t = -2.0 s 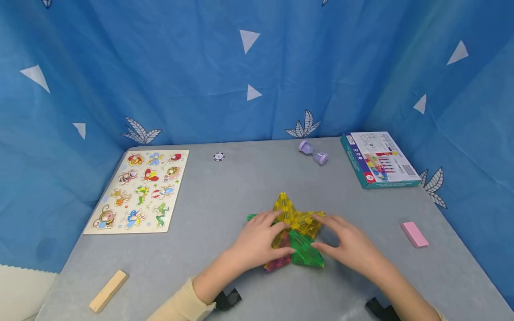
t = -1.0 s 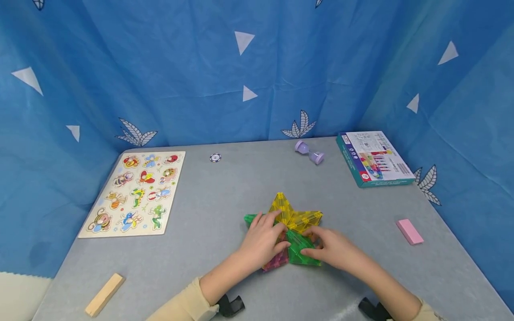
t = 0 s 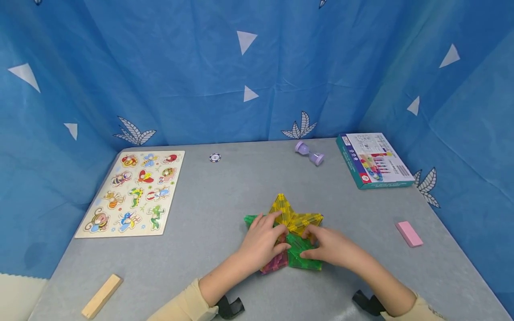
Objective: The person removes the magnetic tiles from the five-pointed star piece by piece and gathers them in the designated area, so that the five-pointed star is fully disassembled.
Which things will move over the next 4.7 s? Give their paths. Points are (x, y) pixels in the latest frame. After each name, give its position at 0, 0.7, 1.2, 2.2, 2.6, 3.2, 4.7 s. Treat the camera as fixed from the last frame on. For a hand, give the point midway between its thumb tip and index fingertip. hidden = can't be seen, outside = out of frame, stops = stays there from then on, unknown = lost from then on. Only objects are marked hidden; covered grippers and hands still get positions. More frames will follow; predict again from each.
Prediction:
green triangular magnetic tile: (301, 244) (302, 246) (308, 248) (318, 176) (317, 179) (325, 183) (325, 183)
small yellow triangular magnetic tile: hidden hidden hidden (310, 250) (310, 250) (310, 250) (343, 230)
right hand: (301, 250) (299, 252) (306, 253) (318, 178) (319, 180) (326, 230) (350, 231)

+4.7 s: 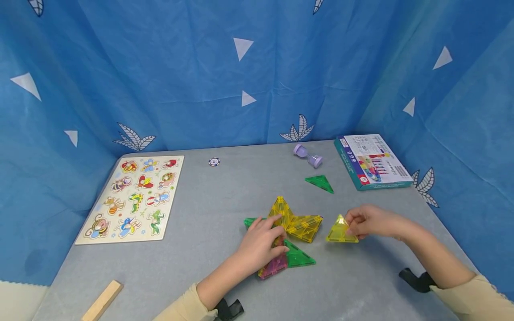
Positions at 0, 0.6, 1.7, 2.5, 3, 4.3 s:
small yellow triangular magnetic tile: (341, 231) (299, 173) (286, 174) stops
green triangular magnetic tile: (298, 257) (298, 257) (298, 257) (296, 258) (295, 257) (266, 165)
right hand: (349, 232) (303, 174) (304, 174) (299, 259) (300, 262) (270, 167)

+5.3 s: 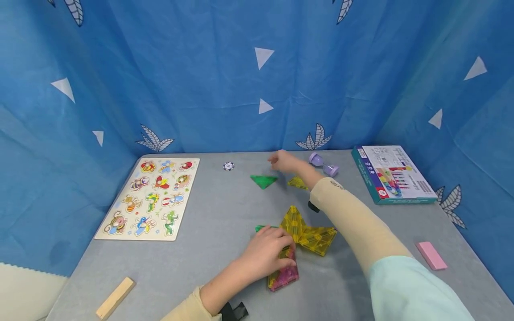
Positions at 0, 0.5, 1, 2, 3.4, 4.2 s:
pink triangular magnetic tile: (285, 276) (285, 276) (285, 276) (293, 267) (372, 218) (370, 219)
right hand: (269, 164) (304, 183) (297, 267) (296, 271) (385, 218) (293, 268)

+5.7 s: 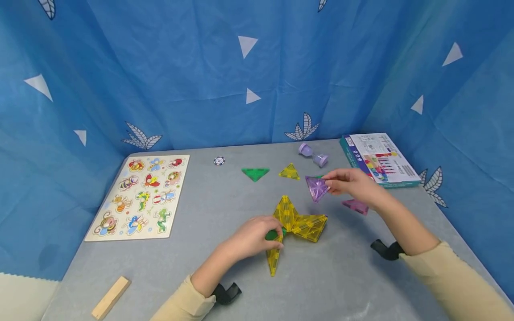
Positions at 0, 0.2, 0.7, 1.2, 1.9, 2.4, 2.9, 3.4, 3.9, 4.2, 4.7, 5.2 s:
purple triangular magnetic tile: (316, 187) (312, 185) (304, 194) stops
yellow triangular magnetic tile: (273, 259) (273, 259) (273, 259) (273, 259) (273, 259) (273, 258) (279, 250) (292, 247) (282, 216) (248, 184) (223, 187) (224, 188)
left hand: (282, 246) (283, 246) (283, 246) (284, 247) (282, 246) (280, 236) (269, 234) (266, 235) (268, 234) (270, 235) stops
right hand: (324, 186) (318, 179) (308, 188) (314, 181) (282, 261) (278, 259) (284, 256) (296, 253) (286, 222) (253, 187) (223, 181) (254, 172)

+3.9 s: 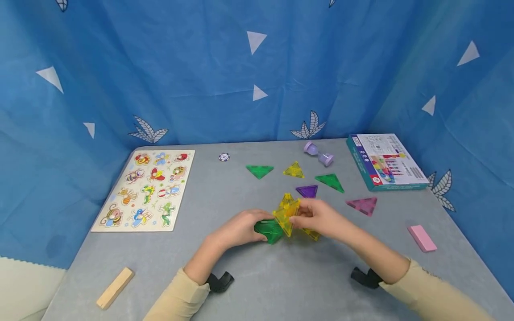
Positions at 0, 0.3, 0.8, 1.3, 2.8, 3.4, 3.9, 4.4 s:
yellow triangular magnetic tile: (286, 215) (252, 181) (228, 184) stops
green triangular magnetic tile: (270, 231) (273, 231) (273, 232) (275, 231) (280, 234) (277, 237) (279, 248) (269, 178)
left hand: (271, 232) (272, 233) (273, 235) (276, 233) (280, 228) (275, 231) stops
right hand: (289, 221) (257, 184) (227, 177) (258, 169) (285, 236) (284, 236) (292, 247) (274, 178)

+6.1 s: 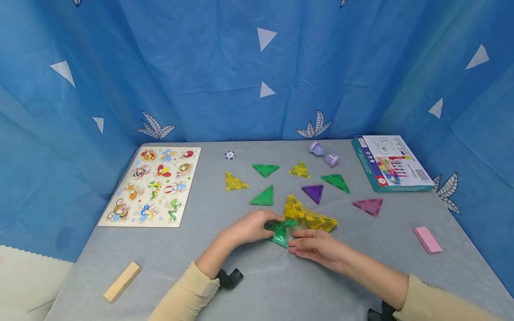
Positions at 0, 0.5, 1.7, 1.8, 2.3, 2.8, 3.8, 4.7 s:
green triangular magnetic tile: (284, 225) hidden (234, 211) (226, 215) (214, 204) (214, 199) stops
teal green triangular magnetic tile: (280, 239) (278, 239) (278, 237) (278, 237) (277, 238) (277, 237) (290, 250) (367, 229)
joined yellow magnetic star points: (306, 217) (306, 217) (306, 217) (306, 217) (306, 217) (306, 217) (318, 219) (317, 221)
right hand: (294, 241) (283, 239) (286, 240) (286, 241) (286, 241) (285, 241) (301, 246) (372, 224)

